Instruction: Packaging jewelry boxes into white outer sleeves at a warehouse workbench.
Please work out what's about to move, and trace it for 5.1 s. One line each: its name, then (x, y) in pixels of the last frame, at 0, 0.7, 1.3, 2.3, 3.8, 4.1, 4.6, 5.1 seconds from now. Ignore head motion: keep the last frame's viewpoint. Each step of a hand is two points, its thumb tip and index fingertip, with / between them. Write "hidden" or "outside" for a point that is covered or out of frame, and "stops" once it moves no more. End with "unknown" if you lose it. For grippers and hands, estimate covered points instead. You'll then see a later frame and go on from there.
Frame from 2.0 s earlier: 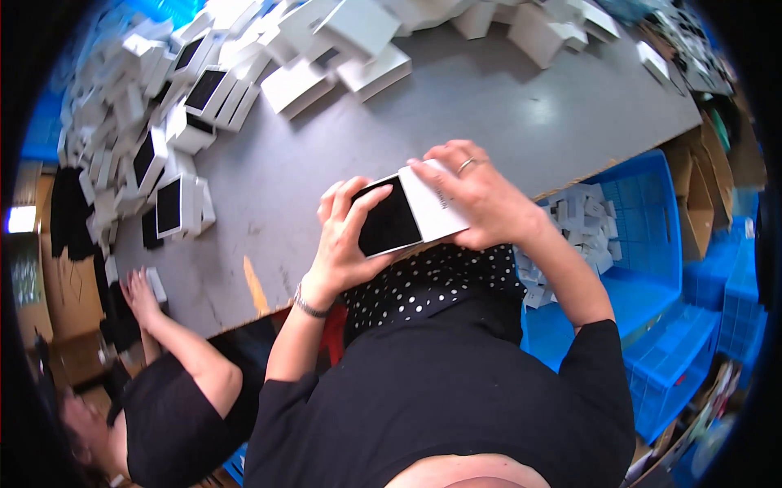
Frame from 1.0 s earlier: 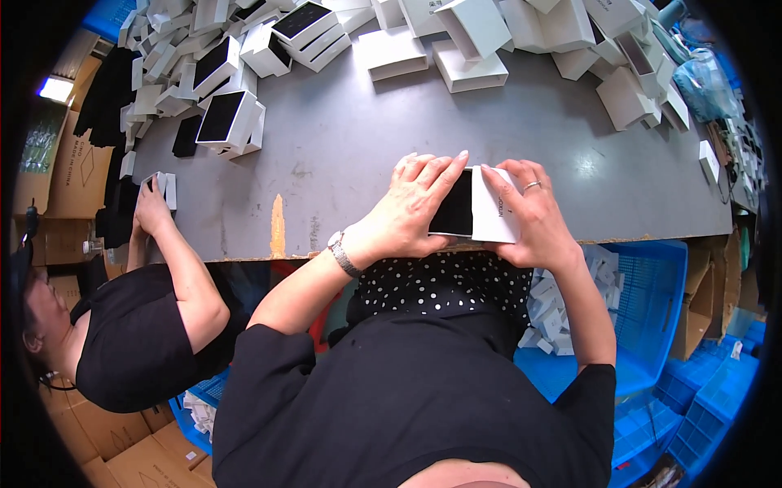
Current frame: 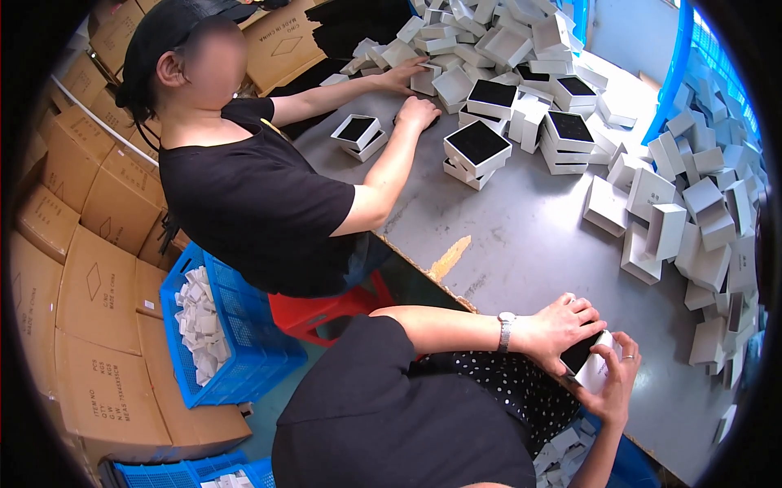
white tray with black insert: (478, 143) (478, 143) (478, 143) (478, 143) (547, 283) (543, 288) (576, 305) (564, 329)
white box sleeve: (665, 229) (665, 229) hidden hidden (600, 318) (615, 357) (610, 350) (603, 354)
left hand: (560, 370)/(601, 323) (562, 377)/(603, 330) (546, 365)/(599, 320) (544, 365)/(595, 324) (521, 311)/(547, 258) (515, 315)/(544, 260) (544, 321)/(575, 264) (528, 342)/(578, 302)
right hand: (577, 384)/(598, 351) (573, 389)/(599, 349) (573, 383)/(607, 337) (569, 384)/(603, 340) (574, 343)/(599, 290) (610, 372)/(609, 332) (577, 374)/(606, 327) (569, 385)/(577, 338)

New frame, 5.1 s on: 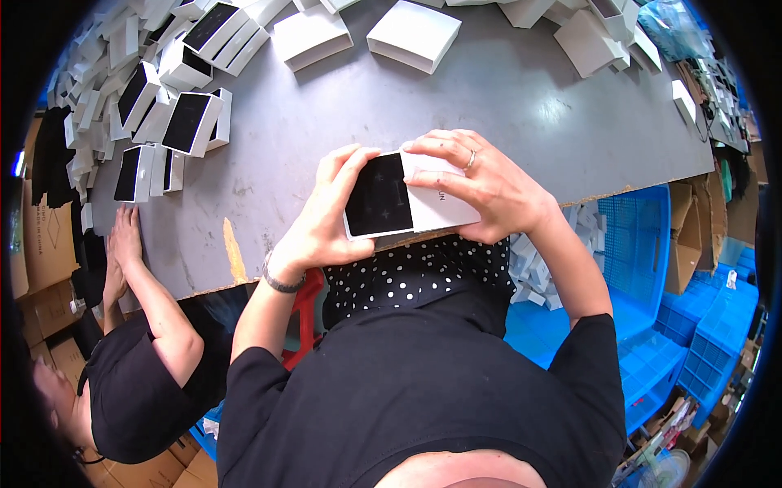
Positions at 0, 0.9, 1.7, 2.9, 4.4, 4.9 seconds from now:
white tray with black insert: (188, 122) (188, 122) (340, 144) (365, 167) hidden hidden
white box sleeve: (413, 35) (413, 35) (441, 97) (384, 152) hidden hidden
white tray with black insert: (219, 121) (219, 121) (219, 121) (219, 121) (316, 178) (330, 161)
white box sleeve: hidden hidden hidden hidden (444, 83) (471, 154)
left hand: (369, 233)/(372, 149) (321, 152)/(278, 98) (344, 186)/(317, 121) (364, 183)/(331, 106) (330, 219)/(300, 158) (343, 196)/(298, 133)
right hand: (461, 221)/(406, 185) (459, 227)/(427, 187) (383, 53)/(448, 60) (377, 200)/(364, 123) (434, 82)/(420, 60) (449, 177)/(489, 110)

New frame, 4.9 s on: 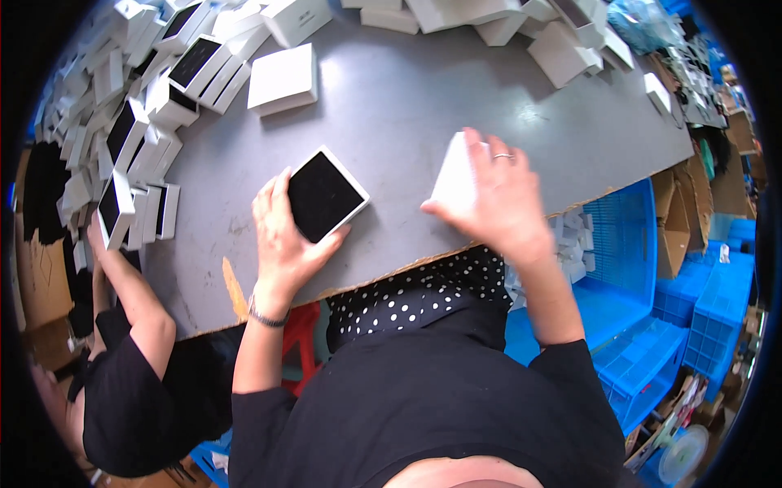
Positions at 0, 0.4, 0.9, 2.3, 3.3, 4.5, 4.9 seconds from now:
white tray with black insert: (323, 195) (361, 204) (361, 212) (366, 205) hidden hidden hidden
white box sleeve: (459, 178) (444, 192) (433, 209) (424, 193) (604, 185) stops
white tray with black insert: (115, 210) (115, 210) (115, 210) (115, 210) (114, 217) (354, 219) (363, 198)
white box sleeve: (282, 79) (282, 79) (282, 79) (282, 79) (306, 108) (427, 202) (416, 197)
left hand: (337, 227)/(287, 168) (361, 236)/(321, 166) (358, 245)/(337, 168) (342, 168)/(314, 131) (157, 217)/(142, 209) (370, 273)/(354, 176) (373, 244)/(354, 157)
right hand: (438, 199)/(471, 129) (443, 235)/(419, 194) (449, 247)/(411, 221) (440, 228)/(406, 200) (343, 152)/(317, 115) (449, 226)/(424, 197) (431, 234)/(411, 202)

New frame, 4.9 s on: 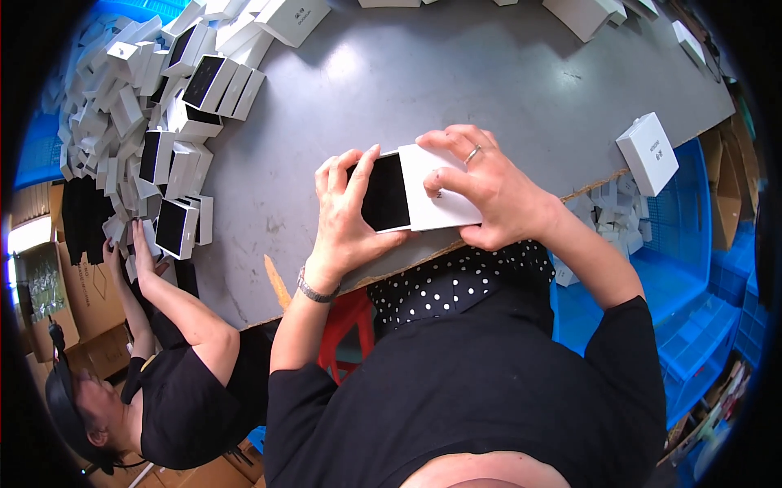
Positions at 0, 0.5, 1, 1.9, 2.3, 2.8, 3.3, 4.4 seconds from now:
white tray with black insert: (384, 193) (361, 220) hidden hidden hidden hidden hidden hidden
white box sleeve: (440, 185) (434, 193) (512, 147) hidden hidden hidden hidden hidden
white tray with black insert: hidden hidden hidden (333, 107) (362, 148) (379, 185) (388, 196) (409, 198)
white box sleeve: hidden hidden hidden hidden outside outside (467, 107) (483, 181)
white tray with black insert: (204, 81) (204, 81) (204, 81) (278, 229) (282, 172) stops
left hand: (408, 235)/(376, 149) (399, 207)/(343, 128) (274, 171)/(213, 168) (326, 230)/(269, 222) (386, 203)/(351, 141) (384, 227)/(370, 174) (399, 239)/(357, 184) (419, 238)/(394, 182)
right hand: (466, 221)/(438, 190) (474, 223)/(442, 195) (543, 177)/(522, 126) (356, 151)/(323, 114) outside outside (501, 128)/(506, 82) (500, 219)/(458, 164)

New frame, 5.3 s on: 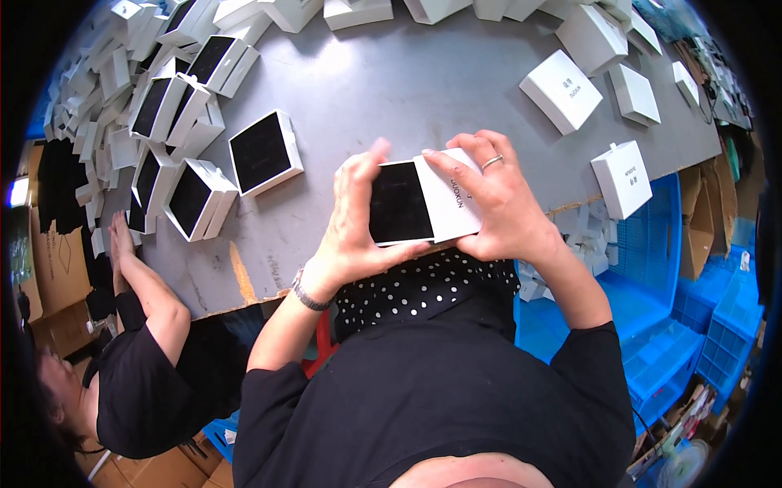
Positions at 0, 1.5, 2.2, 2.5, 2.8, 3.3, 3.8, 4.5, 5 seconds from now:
white box sleeve: (451, 194) (627, 179) (627, 179) (627, 179) (627, 179) hidden hidden hidden hidden
white tray with black insert: (264, 152) (387, 151) (380, 179) hidden hidden hidden hidden hidden hidden
white box sleeve: (561, 91) (458, 165) (437, 179) (460, 170) (609, 180) stops
white tray with black insert: (192, 199) (192, 199) (192, 199) (192, 199) (206, 195) (333, 168) (343, 182) (375, 194) (382, 180)
white box sleeve: (593, 39) (593, 39) (593, 39) (593, 39) (600, 44) (488, 83) (469, 134) (444, 181) (444, 172)
left hand: (421, 238)/(385, 150) (396, 193)/(369, 173) (404, 203)/(356, 108) (356, 182)/(322, 118) (216, 197)/(189, 161) (374, 221)/(384, 185) (348, 225)/(339, 198) (370, 238)/(361, 203) (374, 225)/(378, 165)
right hand: (457, 226)/(428, 157) (478, 198)/(434, 126) (444, 207)/(394, 129) (463, 216)/(432, 142) (595, 52)/(622, 22) (482, 126)/(499, 79) (482, 180)/(483, 140) (462, 218)/(445, 173) (463, 210)/(448, 170)

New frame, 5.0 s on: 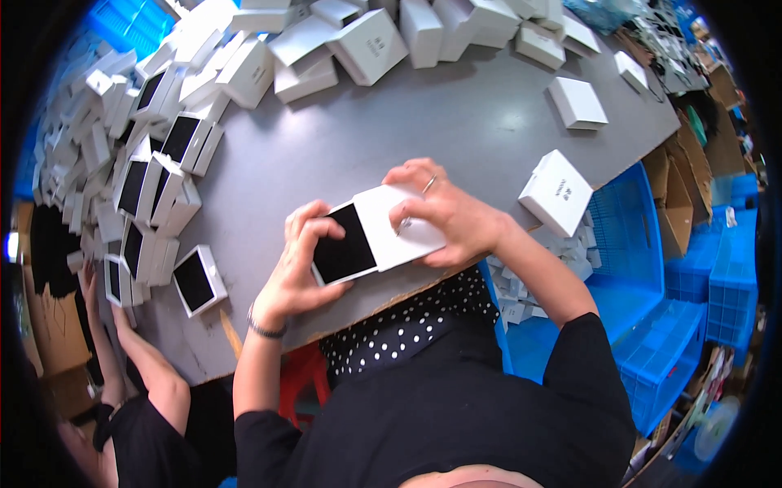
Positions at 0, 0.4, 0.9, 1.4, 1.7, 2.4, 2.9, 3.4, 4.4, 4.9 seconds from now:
white box sleeve: (400, 223) (393, 223) (416, 202) hidden hidden hidden hidden hidden hidden hidden
white tray with black insert: (198, 281) (198, 281) (198, 281) (279, 234) (276, 236) (321, 215) (381, 247) hidden hidden hidden
white box sleeve: (577, 102) (577, 102) (577, 102) (577, 104) (513, 132) (472, 203) (431, 235) (421, 227) hidden hidden
white tray with black insert: hidden hidden hidden hidden hidden hidden hidden hidden (243, 182) (348, 214)
white tray with black insert: hidden hidden hidden hidden hidden hidden hidden hidden (188, 175) (247, 218)
white box sleeve: (368, 46) (368, 46) (368, 46) (368, 46) (368, 46) (368, 46) (368, 46) (368, 46) (474, 231) (453, 238)
left hand: (344, 283)/(337, 229) (345, 237)/(304, 170) (309, 221)/(287, 187) (271, 280)/(281, 248) (301, 268)/(280, 254) (334, 254)/(310, 222) (370, 283)/(373, 239) (316, 209)/(278, 165) (235, 189)/(220, 161) (347, 273)/(334, 208)
right hand: (423, 256)/(400, 223) (413, 256)/(386, 226) (434, 238)/(405, 192) (556, 133)/(575, 99) (518, 156)/(523, 125) (473, 235)/(469, 162) (449, 259)/(394, 207) (460, 250)/(436, 187) (476, 273)/(444, 204) (468, 274)/(433, 219)

